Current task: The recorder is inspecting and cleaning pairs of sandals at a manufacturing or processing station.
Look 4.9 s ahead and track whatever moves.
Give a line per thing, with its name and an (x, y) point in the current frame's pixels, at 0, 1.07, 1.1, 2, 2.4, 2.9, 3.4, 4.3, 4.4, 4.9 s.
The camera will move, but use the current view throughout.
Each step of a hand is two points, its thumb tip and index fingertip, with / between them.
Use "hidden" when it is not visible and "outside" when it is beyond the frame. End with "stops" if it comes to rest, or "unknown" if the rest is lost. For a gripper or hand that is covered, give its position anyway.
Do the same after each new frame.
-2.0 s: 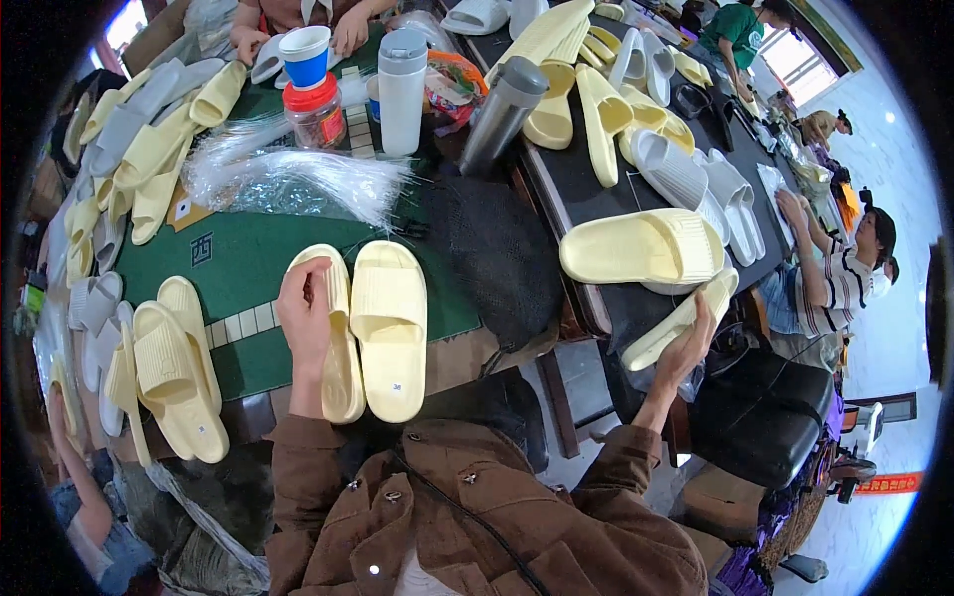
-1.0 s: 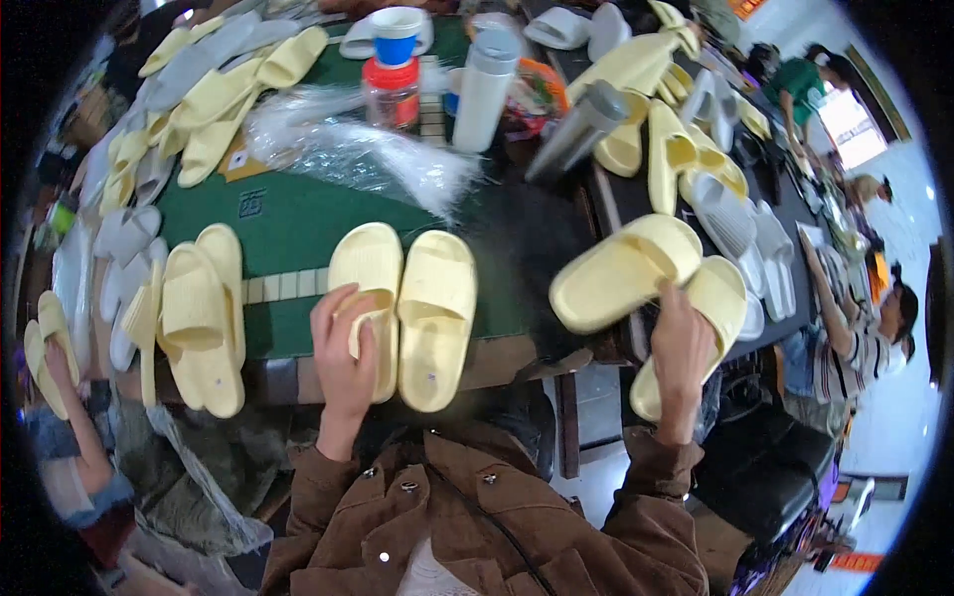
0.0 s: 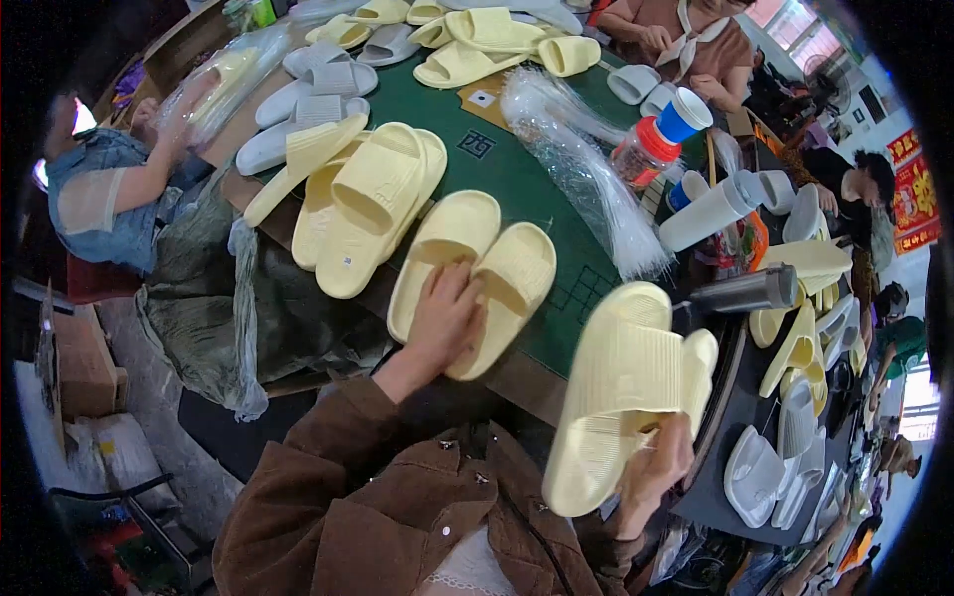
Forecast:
yellow slide sandal: (441, 261) (274, 108) (264, 110) (290, 120) (290, 120) (290, 120) (290, 120) hidden hidden hidden
yellow slide sandal: (504, 298) (340, 126) (329, 130) (327, 145) (327, 145) (327, 145) (327, 145) hidden hidden hidden
yellow slide sandal: (611, 395) (533, 300) (530, 301) (500, 292) (499, 301) stops
yellow slide sandal: (695, 384) (590, 342) (588, 340) (564, 337) (547, 340) (565, 335) (565, 335) (552, 339) stops
thin clear plastic tie: hidden hidden hidden hidden hidden (644, 365) (648, 353) (630, 298) (628, 290) (622, 284)
left hand: (477, 308)/(480, 281) (300, 140)/(302, 125) (292, 131)/(293, 117) (485, 301)/(492, 253) (492, 312)/(495, 266) (564, 389)/(571, 376) (516, 334)/(525, 366) (510, 360)/(526, 347) (510, 362)/(525, 347) (520, 368)/(534, 356)
right hand: (658, 421)/(657, 411) (571, 323)/(572, 301) (570, 322)/(571, 301) (614, 358)/(613, 333) (611, 344)/(600, 323) (636, 348)/(601, 335) (651, 348)/(649, 330) (619, 303)/(614, 299) (618, 298)/(614, 294) (621, 294)/(620, 286)

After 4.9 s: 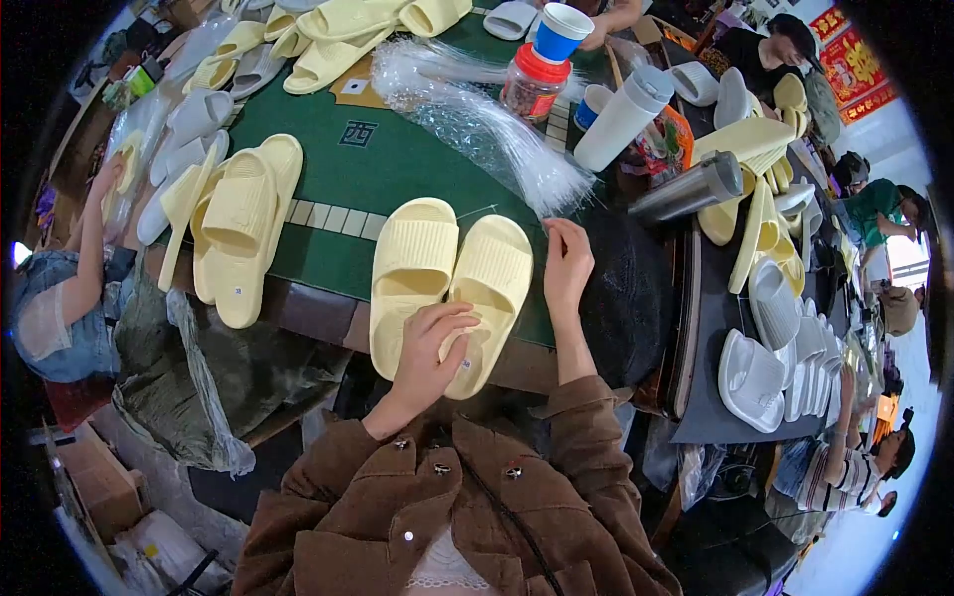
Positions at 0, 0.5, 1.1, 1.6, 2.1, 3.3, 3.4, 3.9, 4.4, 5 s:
thin clear plastic tie: (547, 221) (541, 283) (555, 321) (479, 360) (504, 346) (453, 398) (450, 404) hidden hidden hidden
left hand: (462, 341)/(471, 324) (467, 346)/(492, 332) (425, 328)/(448, 326) (473, 398)/(485, 408) (452, 380)/(467, 391) (410, 349)/(417, 342) (392, 347)/(396, 342) (428, 340)/(399, 291) (460, 322)/(438, 272) (456, 293)/(438, 274)
right hand: (549, 231)/(546, 223) (535, 297)/(521, 284) (555, 325)/(546, 323) (479, 372)/(470, 379) (509, 346)/(503, 344) (494, 352)/(488, 342) (497, 354)/(495, 337) (473, 332)/(475, 301) (457, 311)/(468, 279) (456, 337)/(459, 296)

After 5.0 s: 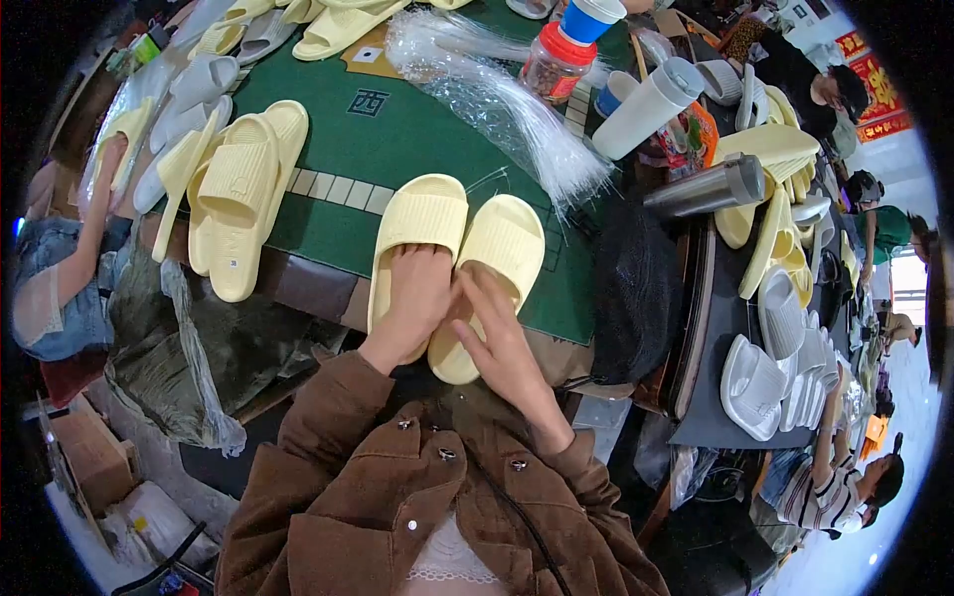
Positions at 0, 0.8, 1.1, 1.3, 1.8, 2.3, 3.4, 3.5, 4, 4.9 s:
left hand: (464, 274)/(446, 253) (472, 268)/(453, 257) (471, 266)/(452, 255) (474, 266)/(453, 252) (437, 265)/(442, 247) (472, 190)/(477, 183) (480, 205)/(481, 201) (479, 205)/(481, 202) (480, 204)/(481, 200) (475, 195)/(486, 166)
right hand: (462, 320)/(469, 278) (489, 191)/(497, 171) (487, 179)/(483, 170) (491, 177)/(482, 182) (494, 197)/(489, 192) (491, 201)/(481, 190) (498, 199)/(494, 188) (496, 200)/(494, 187) (497, 199)/(501, 191) (531, 189)/(524, 184)

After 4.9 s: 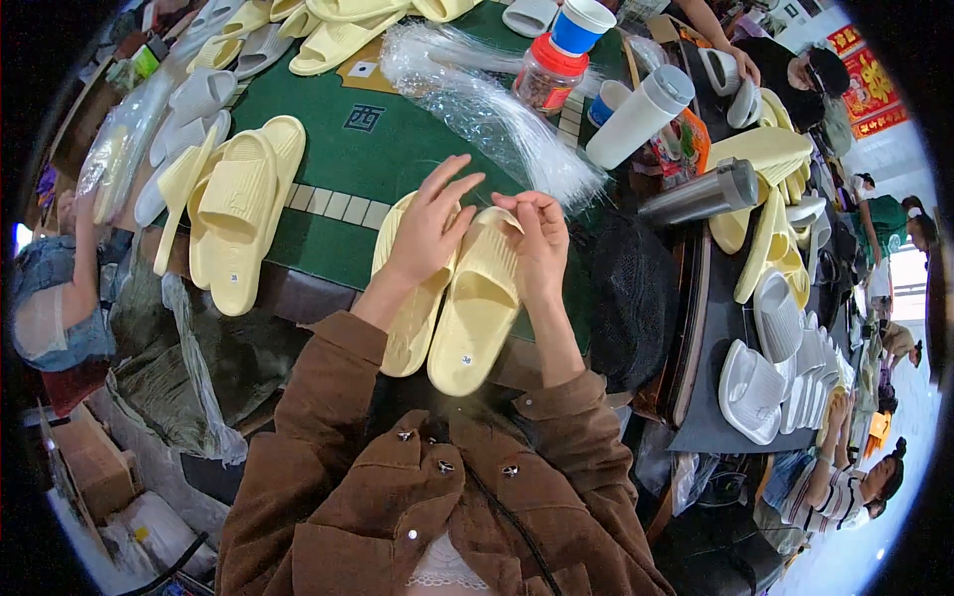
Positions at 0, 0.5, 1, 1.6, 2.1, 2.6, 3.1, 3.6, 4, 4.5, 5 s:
yellow slide sandal: (411, 286) (411, 286) (411, 286) (411, 286) (411, 286) (411, 286) (414, 269) (410, 274) (336, 249) (260, 214) (258, 219)
yellow slide sandal: (475, 301) (475, 301) (475, 301) (475, 301) (475, 301) (475, 301) (475, 301) (486, 293) (411, 255) (321, 217) (316, 219)
light gray slide sandal: (751, 390) (751, 390) (751, 390) (733, 371) (727, 366) (706, 392) (711, 395) (703, 390) (560, 347) (431, 270) (416, 269)
light gray slide sandal: (777, 317) (777, 317) (777, 317) (777, 317) (773, 317) (758, 363) (755, 386) (759, 367) (648, 301) (517, 278) (505, 282)
left hand: (470, 209)/(480, 180) (465, 209)/(475, 183) (453, 201)/(464, 172) (450, 200)/(463, 178) (458, 201)/(470, 183) (452, 203)/(464, 187) (432, 318)/(439, 274) (467, 333)/(458, 278) (389, 287)/(377, 248) (298, 236)/(295, 210) (380, 274)/(379, 234)
right hand: (525, 202)/(518, 197) (544, 229)/(541, 212) (737, 379)/(741, 365) (750, 395)/(747, 395) (772, 376)/(781, 363) (745, 404)/(750, 408) (739, 408)/(748, 400) (734, 409)/(745, 397) (621, 359)/(634, 333) (486, 280)/(489, 275) (566, 291)/(561, 267)

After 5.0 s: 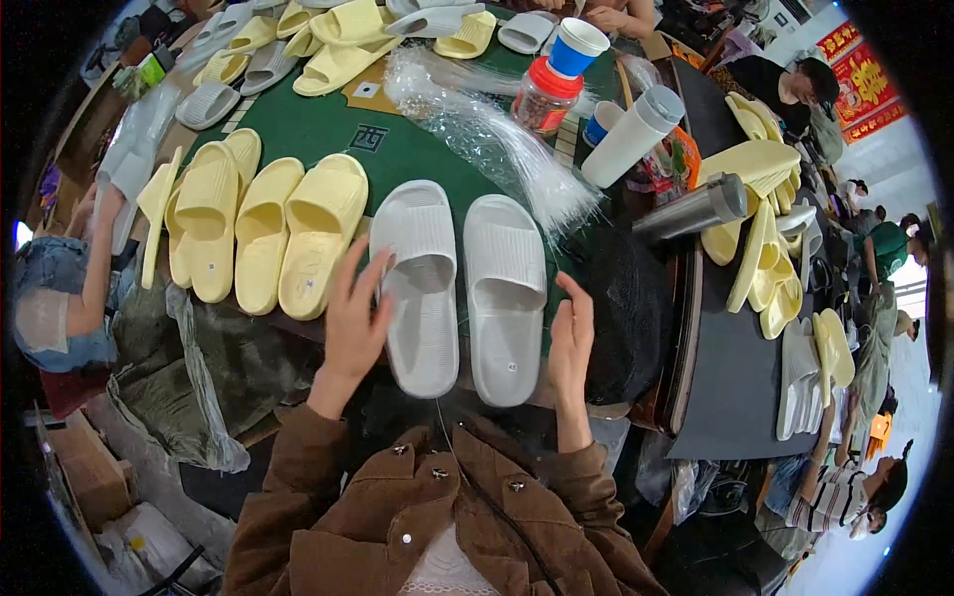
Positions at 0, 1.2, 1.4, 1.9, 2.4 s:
light gray slide sandal: (417, 286) (448, 291) stops
light gray slide sandal: (504, 298) (500, 337) stops
left hand: (383, 290)/(382, 252) (438, 308)/(441, 254) unknown
right hand: (562, 306)/(558, 283) (536, 318)/(527, 300) (546, 301)/(530, 283) (741, 229)/(743, 216) (556, 238)/(551, 233)

